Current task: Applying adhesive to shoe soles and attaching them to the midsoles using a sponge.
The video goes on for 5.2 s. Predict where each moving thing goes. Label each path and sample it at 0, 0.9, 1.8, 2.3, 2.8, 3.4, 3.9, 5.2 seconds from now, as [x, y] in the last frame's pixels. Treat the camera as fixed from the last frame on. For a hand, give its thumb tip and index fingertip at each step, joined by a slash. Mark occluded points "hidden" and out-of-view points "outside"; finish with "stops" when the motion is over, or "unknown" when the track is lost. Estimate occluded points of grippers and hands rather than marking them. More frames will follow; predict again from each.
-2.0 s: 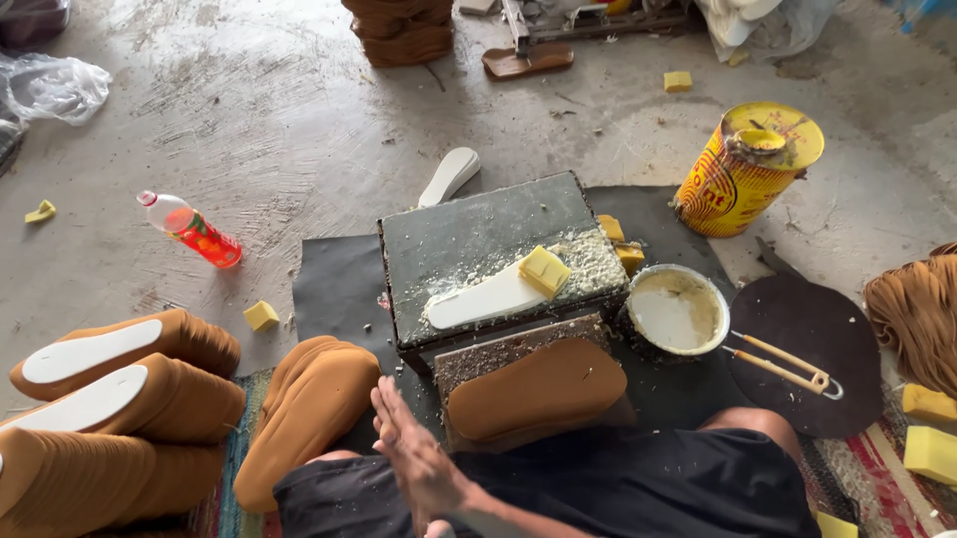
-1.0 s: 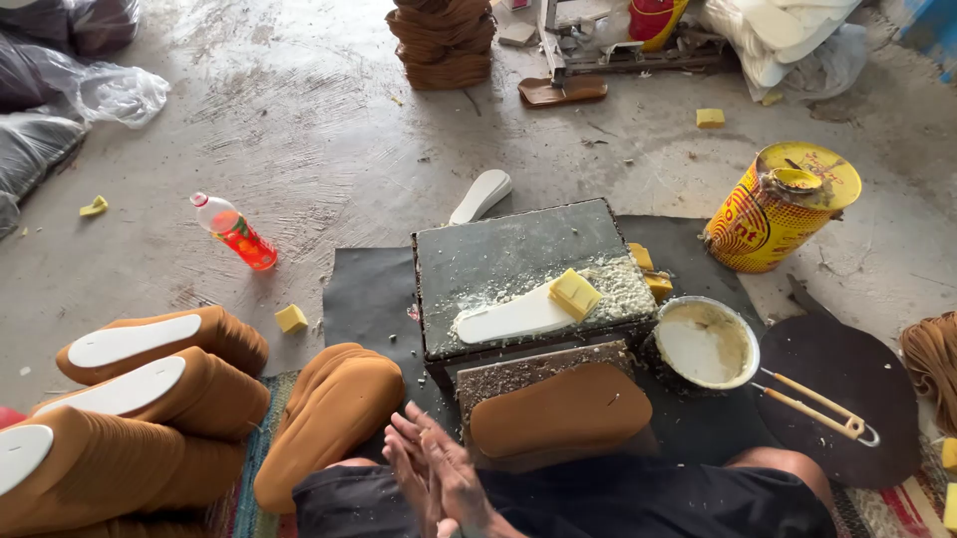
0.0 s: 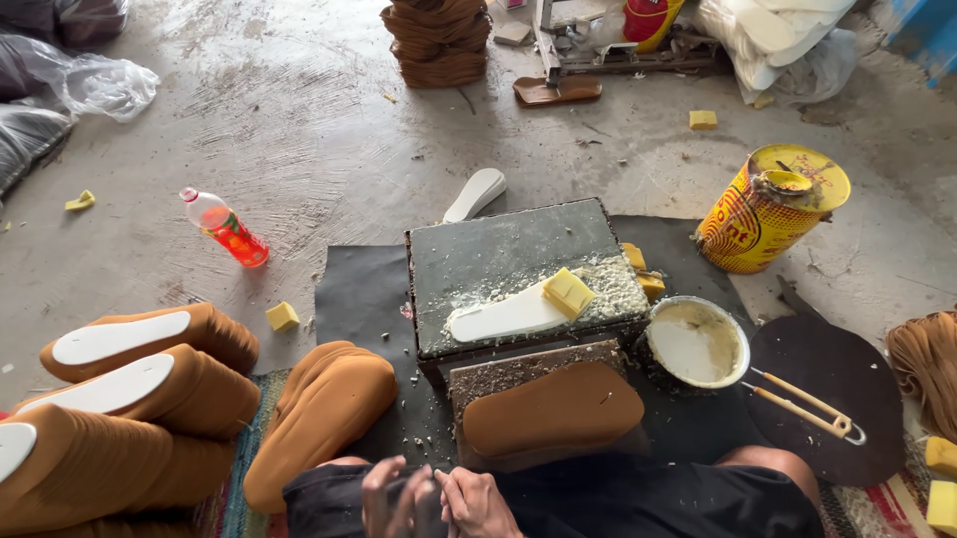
yellow glue sponge: [567, 293] [567, 293] [567, 293] [567, 293] [567, 293] [567, 293] [649, 308] [514, 316]
left hand: [435, 480]/[428, 476] [416, 446]/[399, 426] [399, 448]/[395, 432] [415, 456]/[412, 436] [411, 453]/[399, 460] [444, 369]/[436, 351] [467, 351]/[479, 343] [452, 364]/[472, 341]
right hand: [440, 471]/[448, 500] [450, 507]/[459, 501] [737, 438]/[725, 439] [507, 532]/[501, 535] unknown

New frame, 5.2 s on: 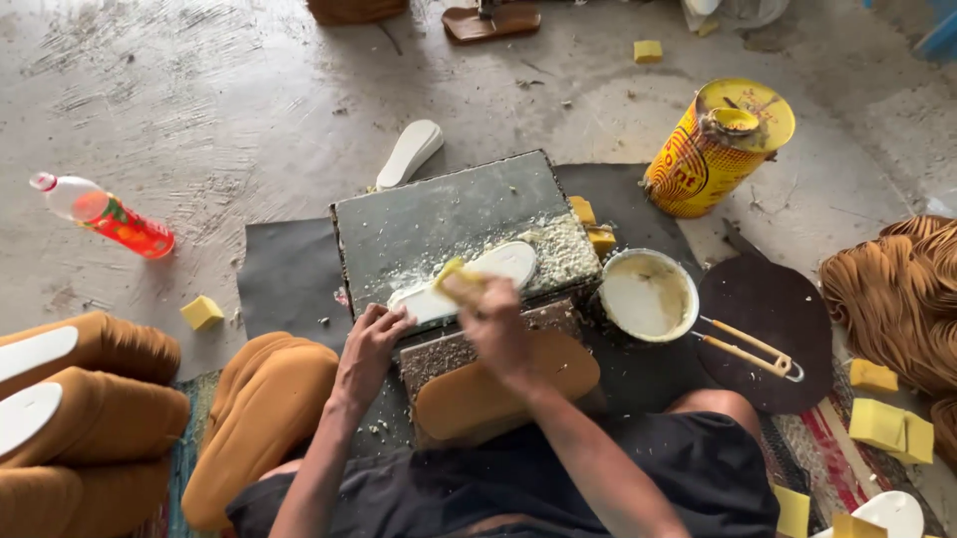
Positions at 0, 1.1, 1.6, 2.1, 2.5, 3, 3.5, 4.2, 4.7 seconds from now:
yellow glue sponge: [458, 282] [526, 252] [477, 276] [482, 286] [490, 298] [580, 225] [573, 228] [572, 220] [552, 217]
white foam insole: [481, 272] [481, 272] [481, 272] [481, 272] [481, 272] [481, 272] [469, 278] [459, 285] [461, 289]
left hand: [396, 339]/[415, 312] [384, 355]/[410, 317] [482, 245]/[505, 220] [493, 264]/[555, 205] [384, 282]/[405, 259] [375, 326]/[390, 304] [397, 312]/[390, 281] [386, 332]/[398, 314] [383, 335]/[398, 315]
right hand: [475, 292]/[469, 273] [528, 277]/[522, 286] [501, 276]/[502, 263] [469, 320]/[470, 302] [482, 323]/[482, 293] [584, 248]/[585, 225] [691, 359]/[689, 346] [576, 235]/[583, 212] [555, 230]/[562, 207]

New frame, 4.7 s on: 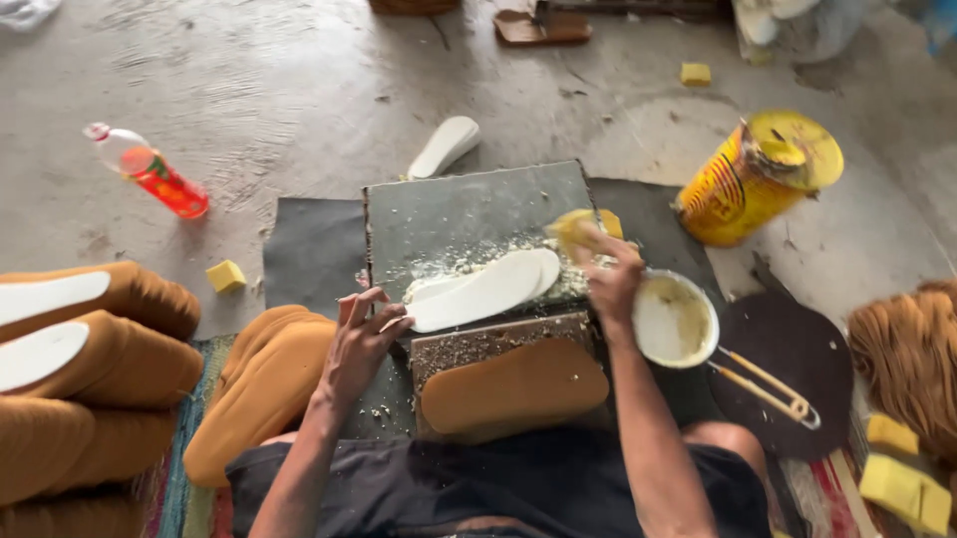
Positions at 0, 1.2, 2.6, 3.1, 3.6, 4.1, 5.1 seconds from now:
yellow glue sponge: [574, 233] [596, 256] stops
white foam insole: [476, 294] [516, 386] [514, 392] [525, 399] [518, 389] [518, 389] hidden
brown sole piece: [265, 400] [265, 400] [265, 400] [265, 400] [282, 407] [464, 508] [508, 390]
left hand: [393, 331]/[410, 314] [435, 404]/[412, 373] [450, 412]/[426, 393] [453, 429]/[472, 384] [277, 377]/[276, 368] outside/[426, 494] [420, 408]/[418, 396]
right hand: [576, 246]/[585, 224] [591, 380]/[605, 356] [540, 414]/[539, 382] [566, 424]/[562, 399] [651, 435]/[644, 434] [539, 475]/[535, 465] [577, 386]/[590, 383]

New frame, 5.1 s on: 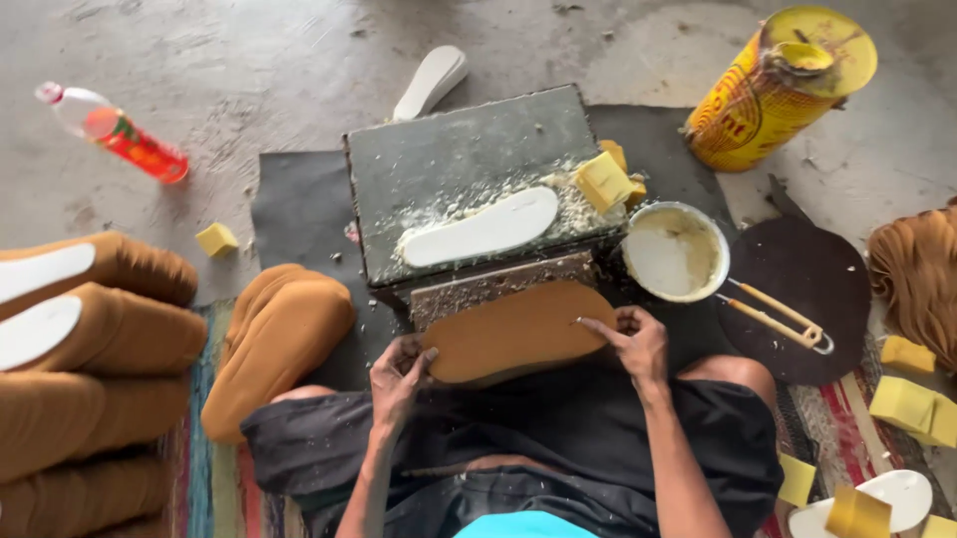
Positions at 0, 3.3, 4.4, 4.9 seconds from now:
stack of white insoles: hidden hidden [610, 390] [330, 287]
left hand: [431, 350]/[428, 339] [344, 339]/[347, 344] [598, 464]/[545, 384] [385, 334]/[281, 280]

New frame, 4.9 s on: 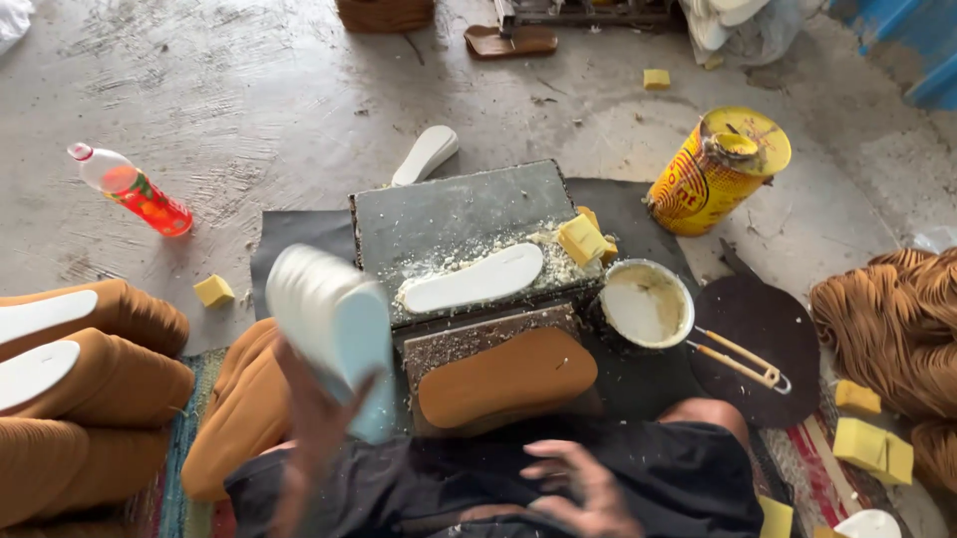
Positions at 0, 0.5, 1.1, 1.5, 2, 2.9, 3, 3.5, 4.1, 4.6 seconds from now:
stack of white insoles: [336, 329] [408, 224] [390, 220] [397, 230] [400, 182] [411, 224] [414, 223] [513, 267] [503, 266] [486, 273]
left hand: [383, 374]/[294, 321] [431, 266]/[393, 192] [417, 258]/[372, 184] [415, 267]/[383, 191] [378, 214]/[430, 183] [439, 260]/[396, 185] [436, 261]/[397, 184] [509, 274]/[509, 265] [504, 272]/[469, 241] [434, 322]/[419, 239]
right hand: [543, 507]/[543, 450] [676, 452]/[667, 425] [661, 438]/[654, 419] stops

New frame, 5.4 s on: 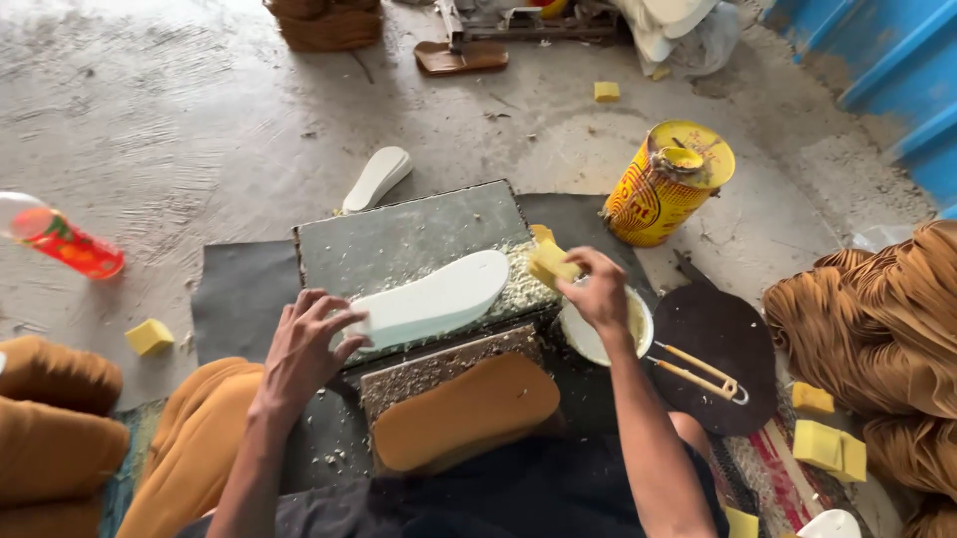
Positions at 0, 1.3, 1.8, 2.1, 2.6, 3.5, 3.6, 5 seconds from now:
yellow glue sponge: [550, 265] [529, 244] [526, 248] [494, 269] [434, 309] [488, 271] stops
white foam insole: [428, 296] [428, 296] [428, 296] [428, 296] [428, 296] [355, 406] [374, 417] [470, 408]
left hand: [368, 341]/[365, 312] [370, 333]/[380, 316] [390, 297]/[383, 296] [477, 266]/[528, 213] [361, 344]/[377, 315] [270, 437]/[263, 412] [286, 455]/[279, 436] [418, 437]/[397, 417]
right hand: [562, 275]/[572, 257] [516, 278]/[504, 252] [519, 271]/[516, 247] [421, 325]/[427, 302] [442, 347]/[425, 312] [466, 346]/[468, 312] [474, 368]/[472, 341] [507, 421]/[513, 397]

